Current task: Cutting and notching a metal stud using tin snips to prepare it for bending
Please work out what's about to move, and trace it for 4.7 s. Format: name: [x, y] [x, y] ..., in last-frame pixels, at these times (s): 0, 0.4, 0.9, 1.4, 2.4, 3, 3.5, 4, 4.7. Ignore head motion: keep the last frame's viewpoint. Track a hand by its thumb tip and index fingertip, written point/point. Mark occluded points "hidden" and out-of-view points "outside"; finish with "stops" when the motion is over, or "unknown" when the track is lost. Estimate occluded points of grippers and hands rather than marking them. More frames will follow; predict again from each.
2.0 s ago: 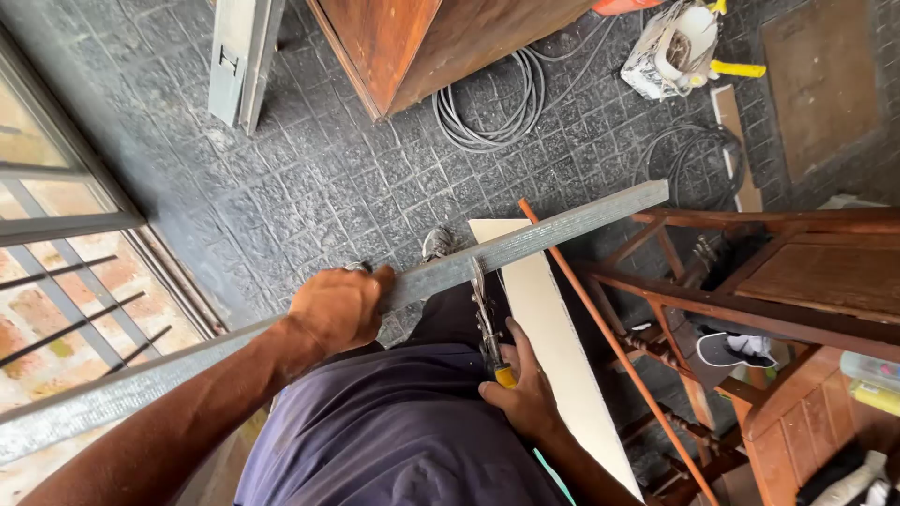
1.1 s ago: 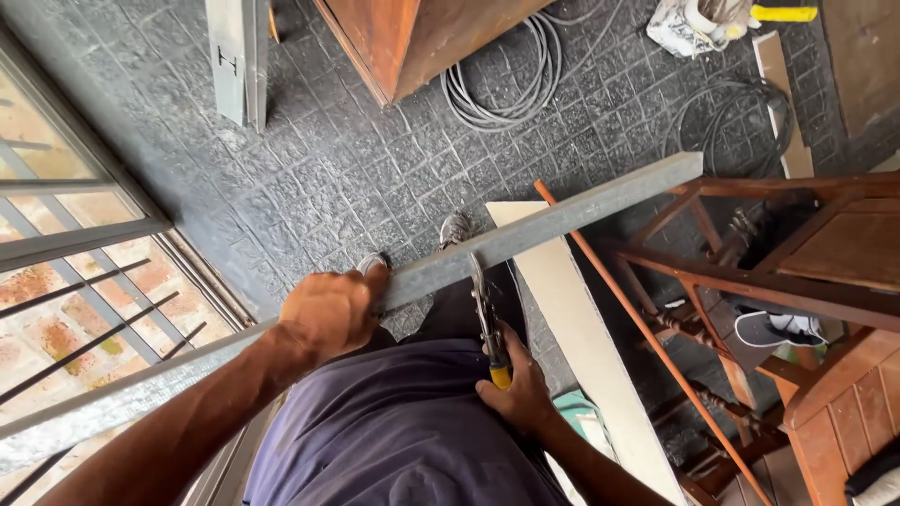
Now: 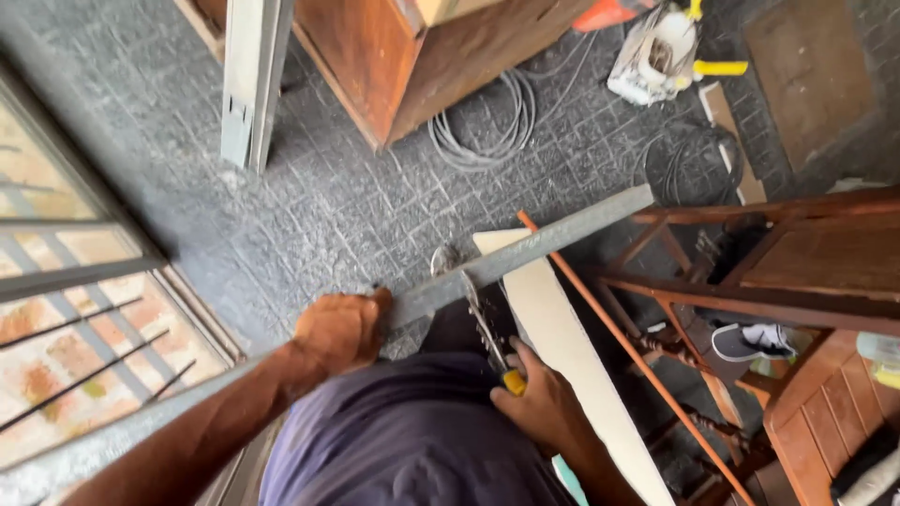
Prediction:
long galvanized metal stud: [408, 306] [415, 307] [413, 311] [414, 313] [408, 309] [402, 303] [403, 294] [408, 296] [471, 318]
yellow-handled tin snips: [491, 344] [496, 344] [496, 350] [497, 349] [488, 345] [483, 343] [480, 329] [487, 329] [564, 361]
left hand: [379, 330]/[371, 323] [375, 330]/[375, 326] [377, 334]/[380, 316] [366, 344]/[380, 353] [375, 324]/[379, 311] [368, 335]/[372, 308] [369, 322]/[367, 313] [363, 326]/[376, 297] [457, 367]/[457, 322]
right hand: [495, 393]/[512, 338] [490, 386]/[490, 356] [498, 397]/[521, 338] [494, 396]/[505, 395] [478, 393]/[497, 347] [473, 391]/[478, 365] [472, 368]/[479, 347] [479, 371]/[486, 358] [539, 369]/[554, 340]

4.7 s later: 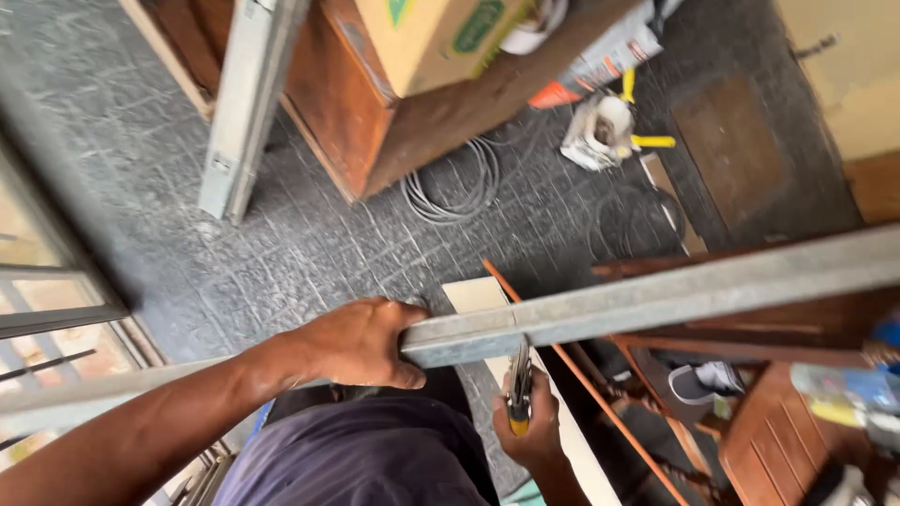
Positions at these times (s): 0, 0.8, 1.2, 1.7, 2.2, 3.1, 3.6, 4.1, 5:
long galvanized metal stud: [430, 343] [463, 354] [464, 344] [452, 317] [450, 295] [445, 290] [473, 254] [485, 221] [561, 184]
yellow-handled tin snips: [520, 392] [531, 408] [528, 402] [520, 369] [513, 349] [514, 362] [533, 322] [534, 272] [622, 283]
left hand: [417, 388]/[417, 348] [435, 397]/[434, 363] [430, 384]/[439, 351] [430, 368]/[426, 338] [429, 343]/[425, 317] [409, 329]/[435, 312] [442, 292]/[452, 272] [465, 259]/[460, 243] [549, 230]/[537, 209]
right hand: [498, 401]/[511, 372] [504, 420]/[517, 391] [499, 415]/[515, 394] [501, 395]/[516, 372] [488, 388]/[522, 332] [490, 391]/[494, 356] [508, 350]/[517, 328] [531, 303]/[536, 277] [617, 319]/[620, 254]

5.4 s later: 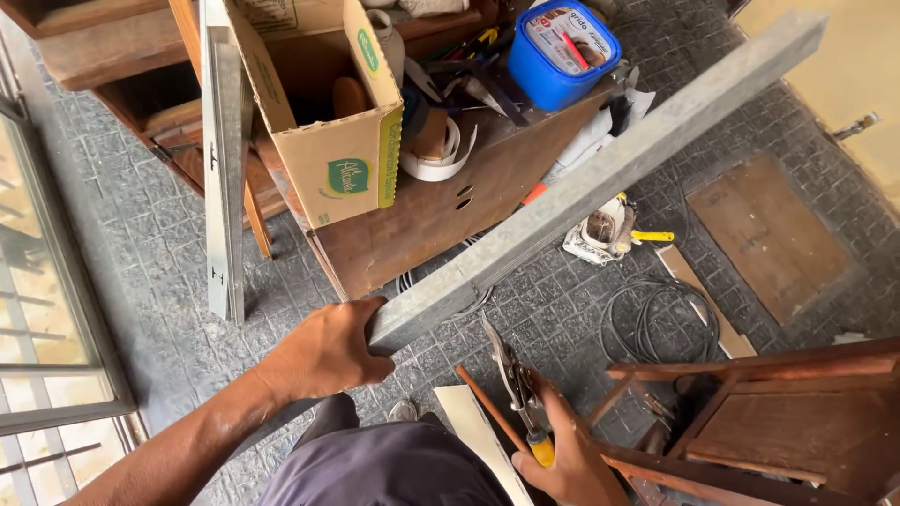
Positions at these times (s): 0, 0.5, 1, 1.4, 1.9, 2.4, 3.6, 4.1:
long galvanized metal stud: [402, 318] [357, 344] [294, 372] [273, 377] [275, 394] [274, 412] [289, 414] [300, 411]
yellow-handled tin snips: [522, 395] [482, 413] [425, 453] [412, 476] [377, 492] [373, 494] [370, 480] [370, 474]
left hand: [384, 368]/[368, 346] [318, 396]/[315, 366] [255, 426]/[259, 397] [226, 429]/[236, 401] [236, 450]/[260, 419] [221, 465]/[255, 429] [239, 466]/[268, 429] [243, 457]/[277, 426]
right hand: [520, 451]/[524, 369] [479, 478]/[483, 389] outside/[425, 430] outside/[415, 466] outside/[391, 474] outside/[382, 477] outside/[353, 478] [349, 500]/[410, 424]

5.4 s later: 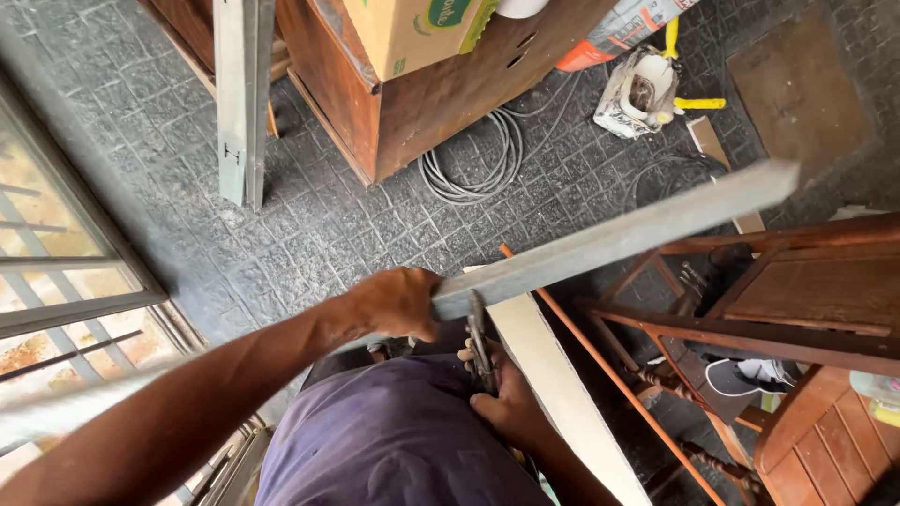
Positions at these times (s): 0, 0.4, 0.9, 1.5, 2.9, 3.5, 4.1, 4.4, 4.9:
long galvanized metal stud: [444, 298] [433, 298] [422, 300] [422, 298] [426, 308] [421, 310] [423, 309] [426, 301] [499, 265]
yellow-handled tin snips: [482, 357] [472, 358] [465, 351] [469, 356] [473, 358] [462, 359] [463, 358] [465, 352] [530, 324]
left hand: [431, 335]/[442, 310] [408, 336]/[416, 302] [400, 337]/[404, 306] [406, 341]/[406, 314] [407, 349]/[409, 341] [412, 348]/[408, 336] [417, 347]/[407, 331] [419, 340]/[406, 319] [459, 298]/[475, 264]
right hand: [479, 399]/[464, 352] [467, 398]/[460, 350] [448, 396]/[455, 337] [461, 401]/[463, 371] [474, 394]/[484, 379] [442, 393]/[454, 380] [449, 386]/[455, 377] [448, 376]/[461, 363] [505, 344]/[512, 327]

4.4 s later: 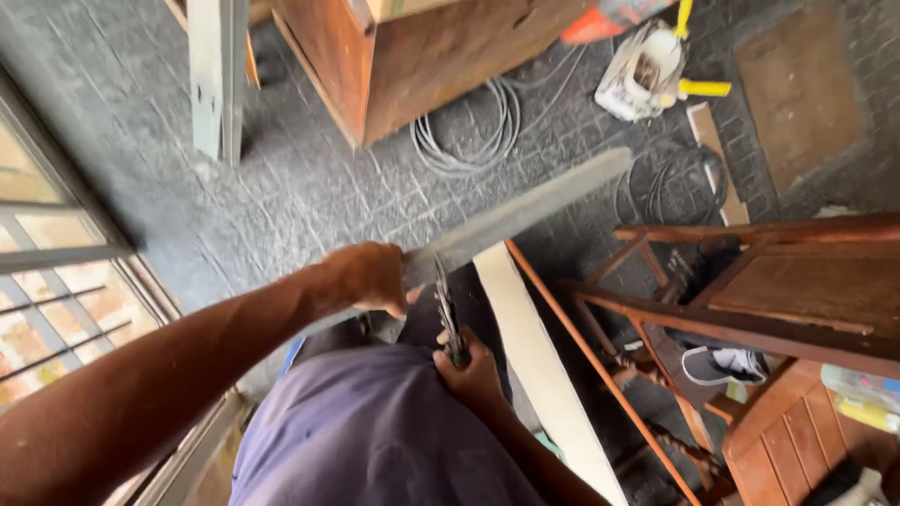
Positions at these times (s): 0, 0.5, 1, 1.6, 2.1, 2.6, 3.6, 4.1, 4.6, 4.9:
long galvanized metal stud: [413, 266] [497, 229] [504, 197] [539, 221] [541, 296] [552, 246] [463, 229] [488, 231] [465, 200] [461, 198]
yellow-handled tin snips: [450, 322] [521, 297] [536, 260] [551, 297] [589, 350] [606, 334] [528, 348] [525, 347] [515, 328] [502, 321]
left hand: [404, 306]/[391, 283] [452, 262]/[471, 227] [480, 239]/[475, 210] [495, 221]/[500, 223] [514, 324]/[528, 295] [547, 278]/[527, 231] [434, 256]/[431, 232] [468, 227]/[460, 226] [430, 193]/[441, 186] [445, 190]/[436, 188]
right hand: [431, 345]/[445, 333] [494, 315]/[503, 298] [525, 295]/[542, 275] [532, 339]/[568, 284] [582, 375]/[629, 327] [588, 366]/[599, 322] [516, 397]/[528, 321] [509, 384]/[518, 313] [500, 371]/[525, 299] [491, 365]/[513, 301]

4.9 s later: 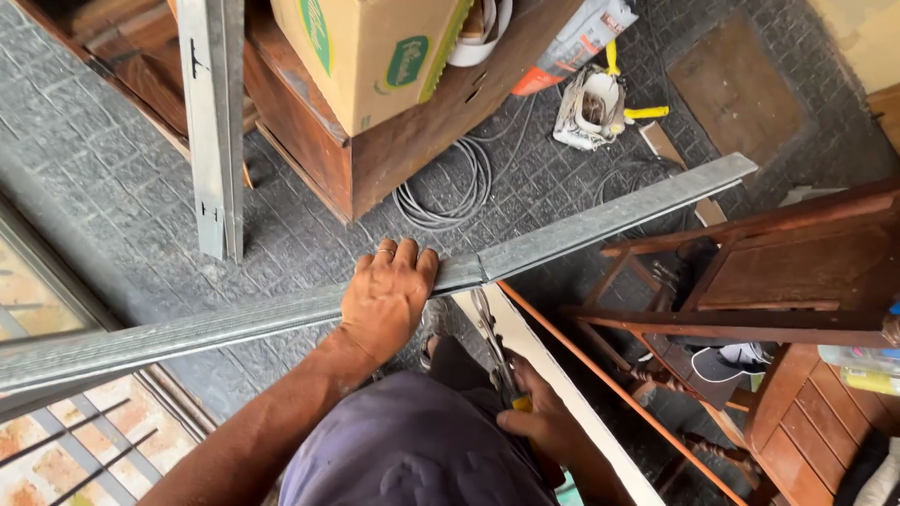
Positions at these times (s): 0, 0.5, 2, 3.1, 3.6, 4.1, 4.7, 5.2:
long galvanized metal stud: [444, 274] [450, 281] [442, 293] [439, 296] [439, 301] [436, 301] [438, 305] [428, 318]
yellow-handled tin snips: [503, 371] [509, 351] [523, 343] [523, 359] [520, 366] [515, 365] [511, 365] [488, 366]
left hand: [429, 271]/[422, 270] [458, 303]/[447, 290] [448, 314]/[427, 297] [437, 322]/[428, 294] [439, 332]/[428, 301] [436, 332]/[427, 302] [437, 339]/[427, 309] [424, 349]/[421, 315]
right hand: [502, 415]/[510, 350] [511, 392]/[502, 333] [536, 389]/[505, 332] [530, 394]/[515, 352] [521, 401]/[499, 368] [510, 401]/[492, 379] [500, 397]/[487, 380] [485, 398]/[481, 381]

